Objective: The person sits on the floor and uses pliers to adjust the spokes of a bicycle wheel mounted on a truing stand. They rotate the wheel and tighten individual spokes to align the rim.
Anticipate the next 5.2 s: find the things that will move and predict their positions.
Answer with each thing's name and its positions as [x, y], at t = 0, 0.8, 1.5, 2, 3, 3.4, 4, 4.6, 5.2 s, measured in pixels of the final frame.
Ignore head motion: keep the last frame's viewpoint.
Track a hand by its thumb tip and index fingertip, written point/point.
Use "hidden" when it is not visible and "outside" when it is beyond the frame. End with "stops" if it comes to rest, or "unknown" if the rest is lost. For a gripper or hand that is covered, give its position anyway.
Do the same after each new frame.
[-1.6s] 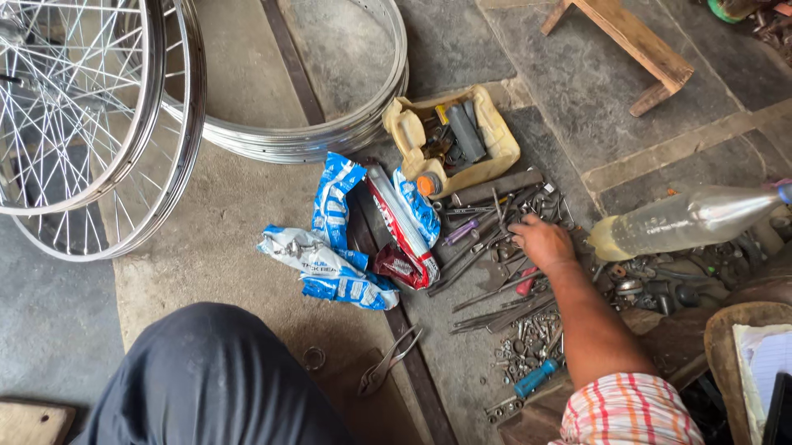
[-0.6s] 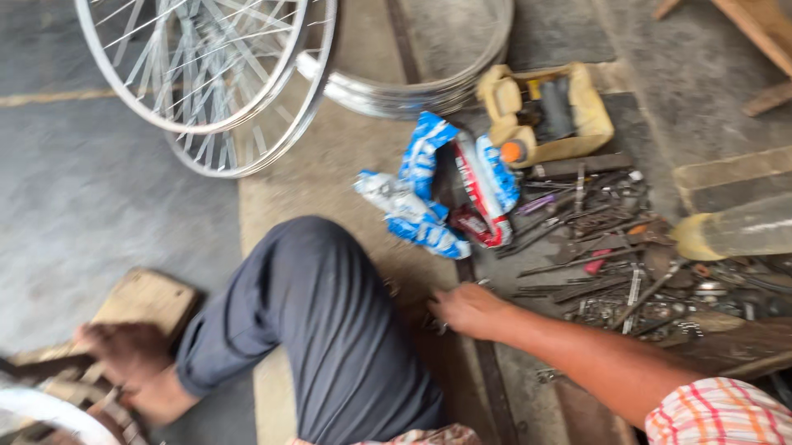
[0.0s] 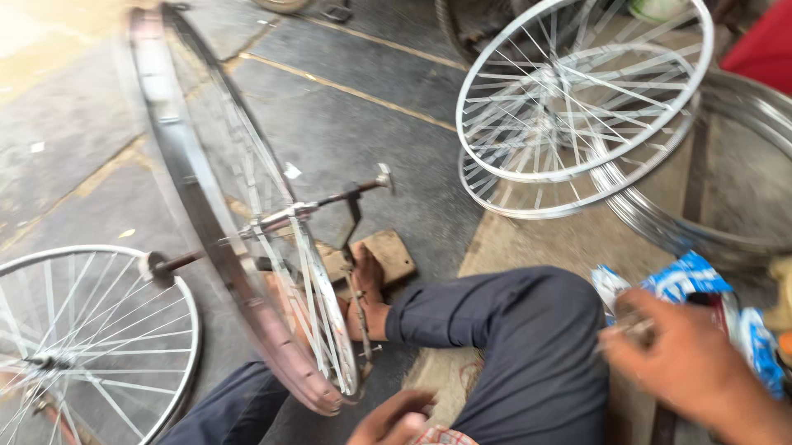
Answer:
metal pliers: [466, 426] [290, 397] [283, 326] [279, 257] hidden hidden hidden hidden [282, 341]
open-ended steel wrench: [629, 330] [357, 275] hidden hidden [305, 205] [307, 208] [305, 208] [302, 204] [413, 357]
left hand: [420, 414]/[428, 389] [302, 387]/[282, 374] [288, 335]/[307, 351] [279, 267]/[286, 263] [282, 258]/[293, 256] [252, 254]/[288, 256] [249, 247]/[292, 250] [245, 249]/[290, 247] [300, 330]/[303, 324]
right hand: [604, 339]/[624, 311] [392, 295]/[388, 305] [371, 308]/[376, 294] [375, 310]/[383, 300] [332, 240]/[338, 231] [338, 240]/[345, 233] [341, 244]/[347, 237] [338, 243]/[349, 240] [449, 371]/[450, 368]

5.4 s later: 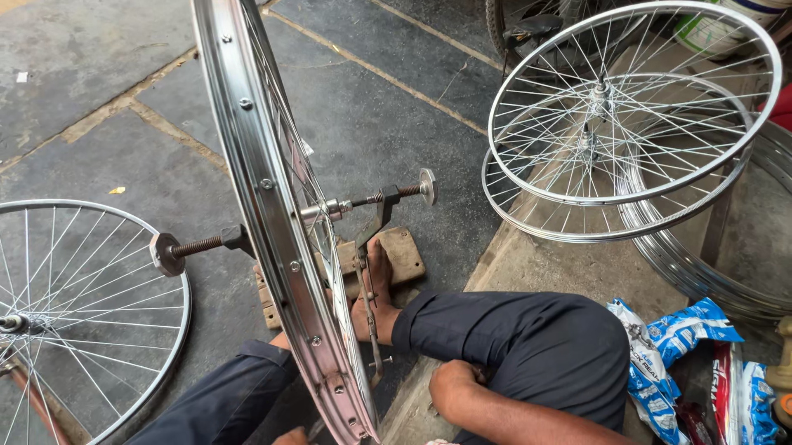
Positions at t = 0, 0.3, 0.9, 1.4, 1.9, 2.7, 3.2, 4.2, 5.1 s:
chrome spoked bicycle wheel: [287, 215] [287, 215] [295, 208] [300, 216] [303, 247] stops
metal pliers: [313, 431] hidden hidden hidden hidden hidden hidden [283, 281] [280, 248]
open-ended steel wrench: [440, 389] [480, 403] [480, 403] [480, 403] [480, 403] [444, 402] [386, 257] hidden hidden
left hand: [334, 396]/[327, 374] [340, 406]/[333, 375] [367, 386]/[363, 368] [354, 383]/[349, 376] [257, 400]/[271, 404] [356, 407]/[342, 405] [344, 391]/[331, 385] [304, 295]/[304, 280] [307, 251]/[303, 256]
right hand: [460, 402]/[458, 393] [431, 360]/[431, 357] [353, 213]/[352, 196] [355, 214]/[351, 196] [391, 253]/[392, 232] [452, 402]/[452, 400] [385, 278]/[389, 251] [363, 235]/[369, 226] [359, 247]/[358, 231]

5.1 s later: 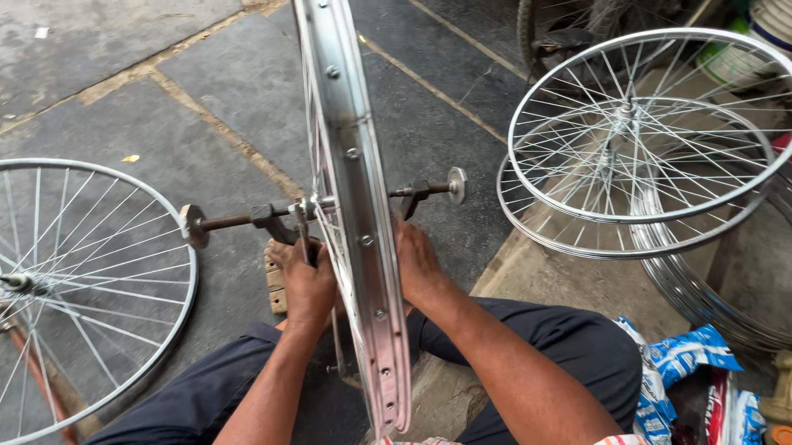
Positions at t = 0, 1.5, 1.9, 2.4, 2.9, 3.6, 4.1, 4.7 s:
chrome spoked bicycle wheel: [355, 208] [355, 208] [346, 199] [369, 213] [361, 213] [368, 218] stops
metal pliers: [303, 234] hidden hidden hidden hidden [335, 434] stops
left hand: [328, 239]/[323, 244] [346, 403]/[331, 383] [373, 385]/[371, 351] [323, 279]/[323, 237] [342, 365]/[359, 332] [287, 363]/[288, 342] unknown
right hand: [378, 240]/[379, 225] [420, 293]/[427, 291] [379, 208]/[380, 191] [378, 207]/[378, 190] [379, 204]/[378, 188] [620, 308]/[624, 292] [600, 415]/[580, 405] [518, 305]/[511, 304]

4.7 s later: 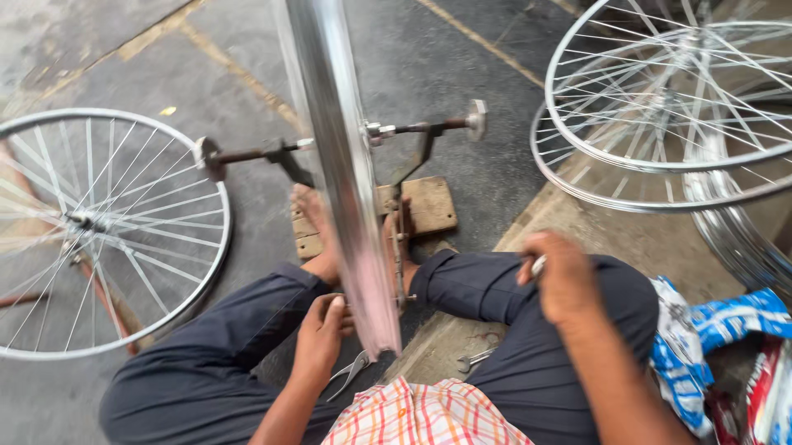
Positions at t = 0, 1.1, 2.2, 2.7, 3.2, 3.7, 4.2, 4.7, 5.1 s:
left hand: [337, 298]/[347, 300] [219, 118]/[231, 145] [209, 115]/[233, 144] [351, 301]/[349, 313] [350, 301]/[348, 305] [353, 302]/[353, 310] [351, 300]/[351, 304] [352, 302]/[351, 312] [353, 302]/[353, 303]
right hand: [535, 249]/[528, 249] [464, 95]/[466, 109] [480, 91]/[475, 103] [424, 294]/[427, 279] [427, 288]/[413, 290] [427, 283]/[408, 291] [418, 281]/[401, 289] [417, 289]/[400, 297] [417, 286]/[402, 291]

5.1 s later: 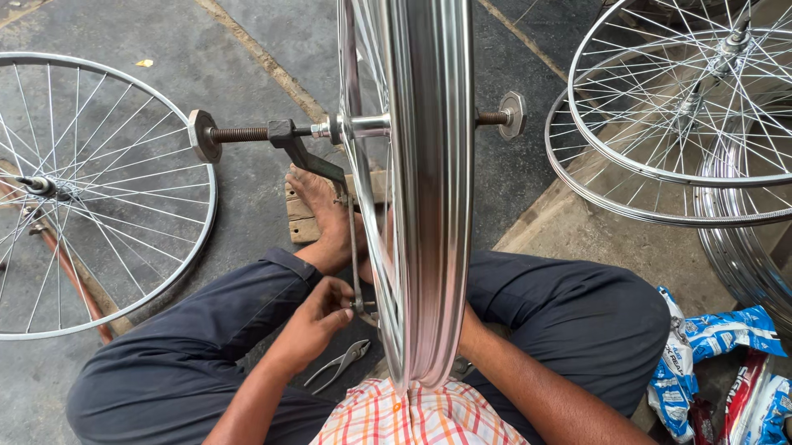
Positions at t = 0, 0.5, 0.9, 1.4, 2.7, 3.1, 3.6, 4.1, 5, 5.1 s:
chrome spoked bicycle wheel: [411, 167] [411, 167] [411, 167] [411, 167] [411, 167] [417, 173] [421, 174] [423, 177] stops
left hand: [352, 301]/[351, 301] [348, 300]/[347, 302] [349, 299]/[348, 306] [348, 305]/[348, 299] [372, 350]/[364, 330] [390, 370]/[386, 345] stops
right hand: [418, 285]/[401, 289] [422, 289]/[407, 290] [419, 285]/[406, 283] [423, 289]/[412, 287] [420, 288]/[407, 295] [426, 277]/[410, 282] [423, 270]/[404, 274] [428, 274]/[413, 279] [433, 277]/[420, 279] [434, 277]/[422, 280]

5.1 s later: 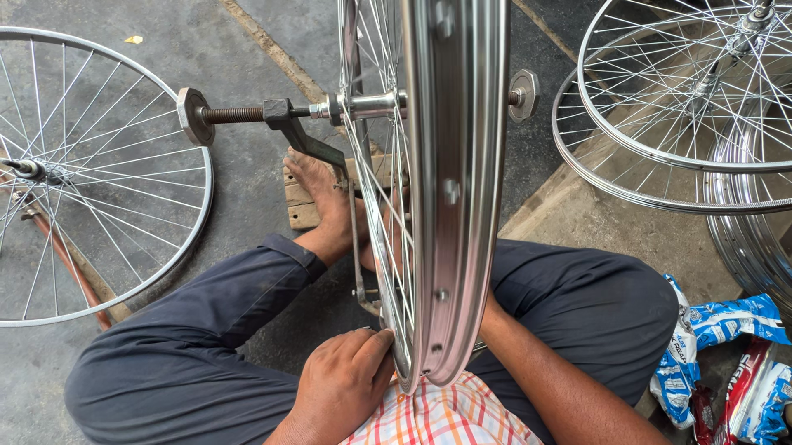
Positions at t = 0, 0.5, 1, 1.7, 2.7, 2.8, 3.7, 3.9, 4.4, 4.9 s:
chrome spoked bicycle wheel: [429, 163] [434, 161] [430, 160] [429, 162] [390, 152] [391, 155] [396, 155] stops
left hand: [393, 361]/[387, 337] [394, 364]/[390, 339] [394, 363]/[389, 337] [393, 361]/[387, 336] [381, 286]/[378, 273] [381, 287]/[381, 278] [380, 271]/[371, 263] [390, 300]/[399, 273] [397, 305]/[395, 285] [364, 262]/[368, 250]
right hand: [436, 264]/[424, 267] [402, 283]/[387, 280] [406, 297]/[393, 293] [394, 308]/[379, 299] [394, 297]/[389, 283] [411, 315]/[407, 293] [411, 355]/[414, 346] [415, 368]/[416, 355] [411, 365]/[411, 351] [411, 363]/[413, 346]

